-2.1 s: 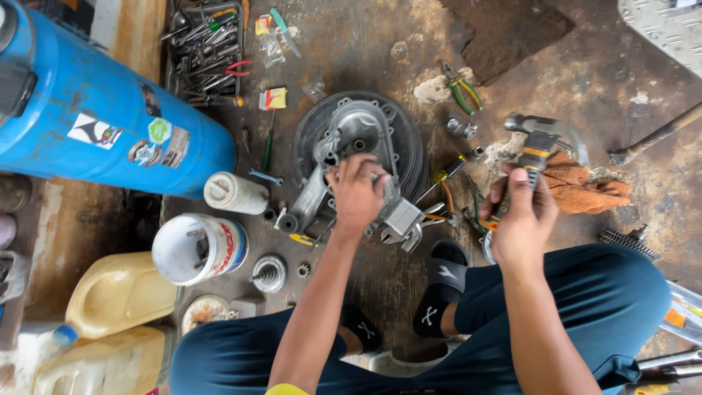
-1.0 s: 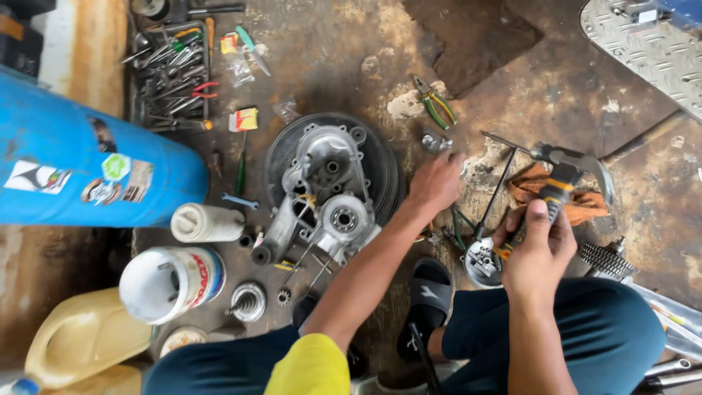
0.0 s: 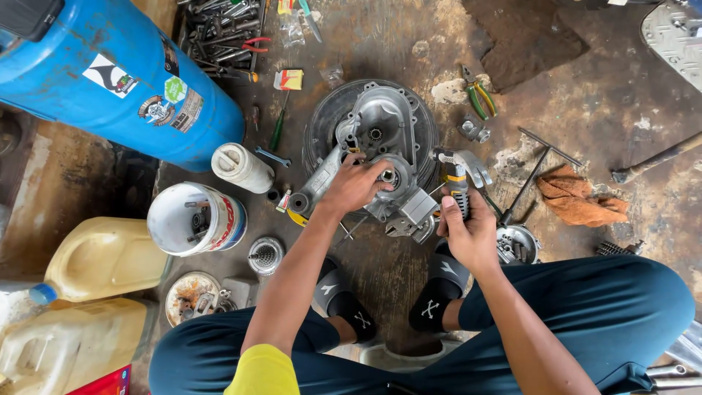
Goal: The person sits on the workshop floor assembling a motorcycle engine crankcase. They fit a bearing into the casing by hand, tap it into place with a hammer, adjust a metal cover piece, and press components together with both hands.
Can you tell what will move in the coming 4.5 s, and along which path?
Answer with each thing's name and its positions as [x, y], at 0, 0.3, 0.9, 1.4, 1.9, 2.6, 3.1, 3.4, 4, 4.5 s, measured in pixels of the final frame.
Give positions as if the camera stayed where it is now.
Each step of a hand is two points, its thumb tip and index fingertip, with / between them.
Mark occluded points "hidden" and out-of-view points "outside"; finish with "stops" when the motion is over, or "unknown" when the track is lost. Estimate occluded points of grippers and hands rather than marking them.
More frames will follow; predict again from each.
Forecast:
claw hammer with yellow and black handle: [457, 183] [449, 187] [427, 193] [435, 201] [438, 184] [445, 181] [428, 186] [426, 181] [425, 189] [420, 196]
left hand: [389, 186]/[389, 169] [388, 188]/[387, 171] [391, 188]/[387, 168] [395, 189]/[392, 168] [396, 185]/[392, 166] [397, 181]/[395, 161] [400, 180]/[396, 160] [403, 181]/[397, 163] [397, 181]/[391, 164] [394, 180]/[390, 165]
right hand: [449, 198]/[441, 195] [441, 201]/[435, 200] [419, 205]/[429, 195] [416, 211]/[433, 194] [428, 199]/[439, 188] [438, 193]/[445, 183] [425, 199]/[437, 185] [420, 198]/[433, 182] [420, 200]/[432, 182] [417, 209]/[430, 194]

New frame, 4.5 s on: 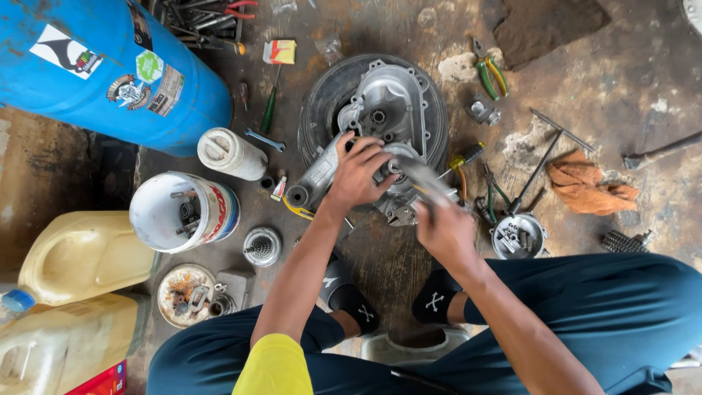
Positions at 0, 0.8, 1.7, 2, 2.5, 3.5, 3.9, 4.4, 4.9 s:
claw hammer with yellow and black handle: [424, 193] [440, 185] [434, 195] [430, 194] [446, 196] [433, 191] [439, 205] [445, 201] [421, 211]
long steel socket: [392, 167] [399, 173] [395, 175] [393, 175] [390, 181] [399, 170] [400, 176] [397, 181] [389, 181]
left hand: [396, 175]/[392, 159] [408, 177]/[401, 162] [399, 183]/[395, 166] [397, 181]/[395, 166] [395, 184]/[390, 168] [405, 176]/[400, 159] [405, 183]/[400, 167] [405, 185]/[398, 170] [395, 189]/[396, 172]
right hand: [422, 207]/[435, 190] [436, 203]/[449, 185] [429, 208]/[441, 193] [426, 209]/[438, 193] [437, 207]/[447, 193] [430, 203]/[443, 185] [425, 214]/[439, 195] [437, 212]/[449, 195] [416, 219]/[430, 200]

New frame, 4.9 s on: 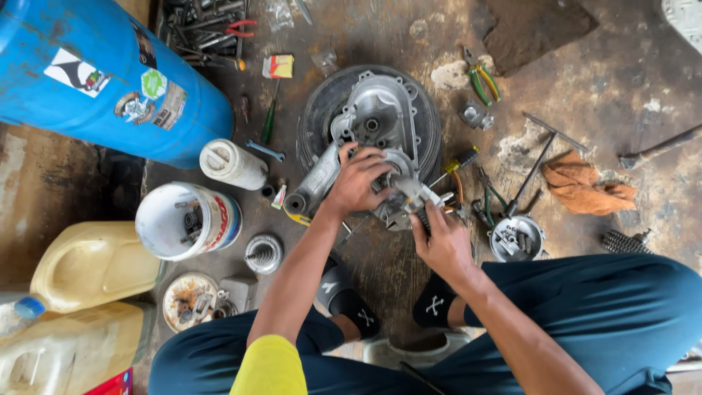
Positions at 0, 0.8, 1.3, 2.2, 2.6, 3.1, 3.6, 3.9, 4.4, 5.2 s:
claw hammer with yellow and black handle: [417, 208] [414, 206] [425, 185] [429, 182] [420, 188] [439, 192] [459, 170] [478, 146] [528, 132] [517, 160]
long steel socket: [386, 180] [382, 185] [388, 166] [395, 166] [390, 169] [398, 173] [392, 169] [426, 162] hidden hidden
left hand: [392, 188]/[392, 171] [389, 187]/[388, 169] [388, 176]/[388, 157] [401, 174]/[395, 153] [402, 173]/[395, 154] [405, 182]/[396, 163] [401, 178]/[396, 159] [435, 168]/[430, 152] [463, 135]/[465, 119] [391, 159]/[391, 155]
right hand: [412, 216]/[425, 197] [407, 213]/[421, 196] [420, 197]/[433, 179] [424, 199]/[437, 181] [416, 199]/[430, 184] [427, 206]/[440, 189] [448, 184]/[458, 177] [433, 165]/[458, 158] [500, 146]/[522, 142] [497, 161]/[517, 166]

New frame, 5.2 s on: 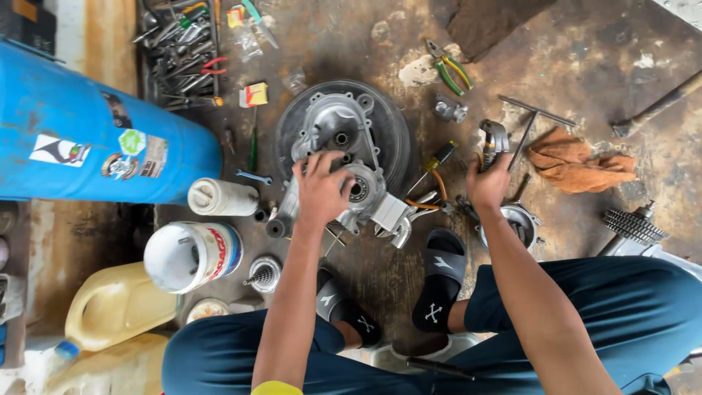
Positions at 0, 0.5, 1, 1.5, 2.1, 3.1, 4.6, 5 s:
claw hammer with yellow and black handle: [489, 150] [433, 170] [424, 178] [424, 179] [428, 181] [422, 215] stops
silver aluminium engine crankcase: [347, 174] [347, 174] [347, 174] [347, 174] [347, 174] [339, 179] [329, 179] [332, 171]
left hand: [352, 179]/[350, 175] [350, 192]/[346, 190] [352, 183]/[345, 179] [336, 161]/[339, 156] [331, 169]/[325, 174] [340, 231]/[305, 206] [305, 226]/[283, 173] [292, 206]/[289, 166]
right hand: [470, 154]/[491, 155] [423, 173]/[439, 170] [412, 190]/[428, 186] [412, 188]/[428, 185] [425, 195]/[440, 184] [367, 155]/[386, 167] [353, 130]/[354, 126] [352, 131]/[357, 130]

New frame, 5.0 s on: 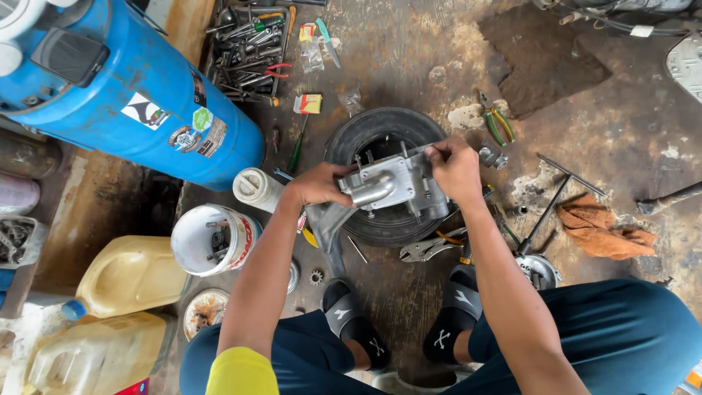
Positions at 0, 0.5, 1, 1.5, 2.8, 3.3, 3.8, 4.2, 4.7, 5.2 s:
silver aluminium engine crankcase: [395, 184] [386, 168] [389, 156] [382, 146] [393, 162] [423, 288] [418, 287] [425, 285] [429, 267] [429, 254]
left hand: [356, 207]/[357, 170] [351, 187]/[341, 177] [355, 192]/[335, 158] [348, 169]/[325, 163] [359, 169]/[329, 121] [368, 226]/[354, 202] [371, 226]/[343, 250] [373, 227]/[350, 246] [355, 224]/[350, 212] [346, 207]/[352, 197]
right hand: [429, 152]/[433, 153] [421, 133]/[427, 134] [426, 124]/[429, 128] [426, 154]/[422, 110] [421, 157]/[445, 117] [445, 251]/[481, 268] [439, 236]/[481, 264] [455, 259]/[484, 269] [439, 285]/[481, 224] [419, 276]/[480, 223]

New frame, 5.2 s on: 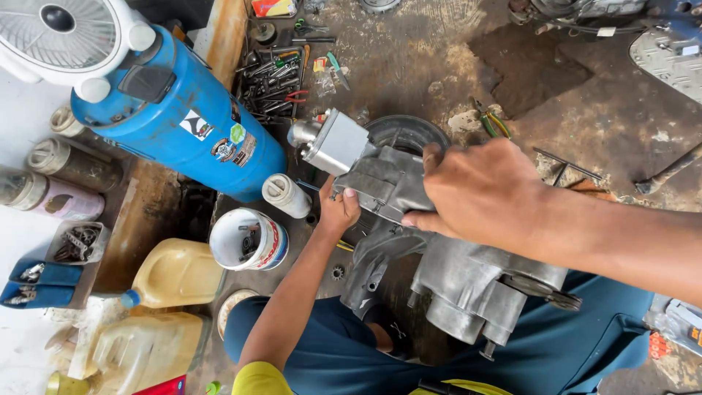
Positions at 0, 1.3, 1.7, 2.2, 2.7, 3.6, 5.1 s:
silver aluminium engine crankcase: [417, 208] [428, 204] [447, 200] [453, 202] [451, 201] [447, 217] [434, 206]
left hand: [349, 186]/[355, 180] [369, 198]/[362, 175] [394, 211]/[367, 182] [400, 215]/[375, 185] [398, 219]/[370, 188] [388, 238]/[368, 204] [362, 219]/[358, 201]
right hand: [407, 221]/[454, 173] [456, 224]/[473, 145] [459, 223]/[506, 139] [430, 210]/[494, 163] [430, 208]/[494, 164] [413, 257]/[428, 243] [404, 220]/[396, 230]

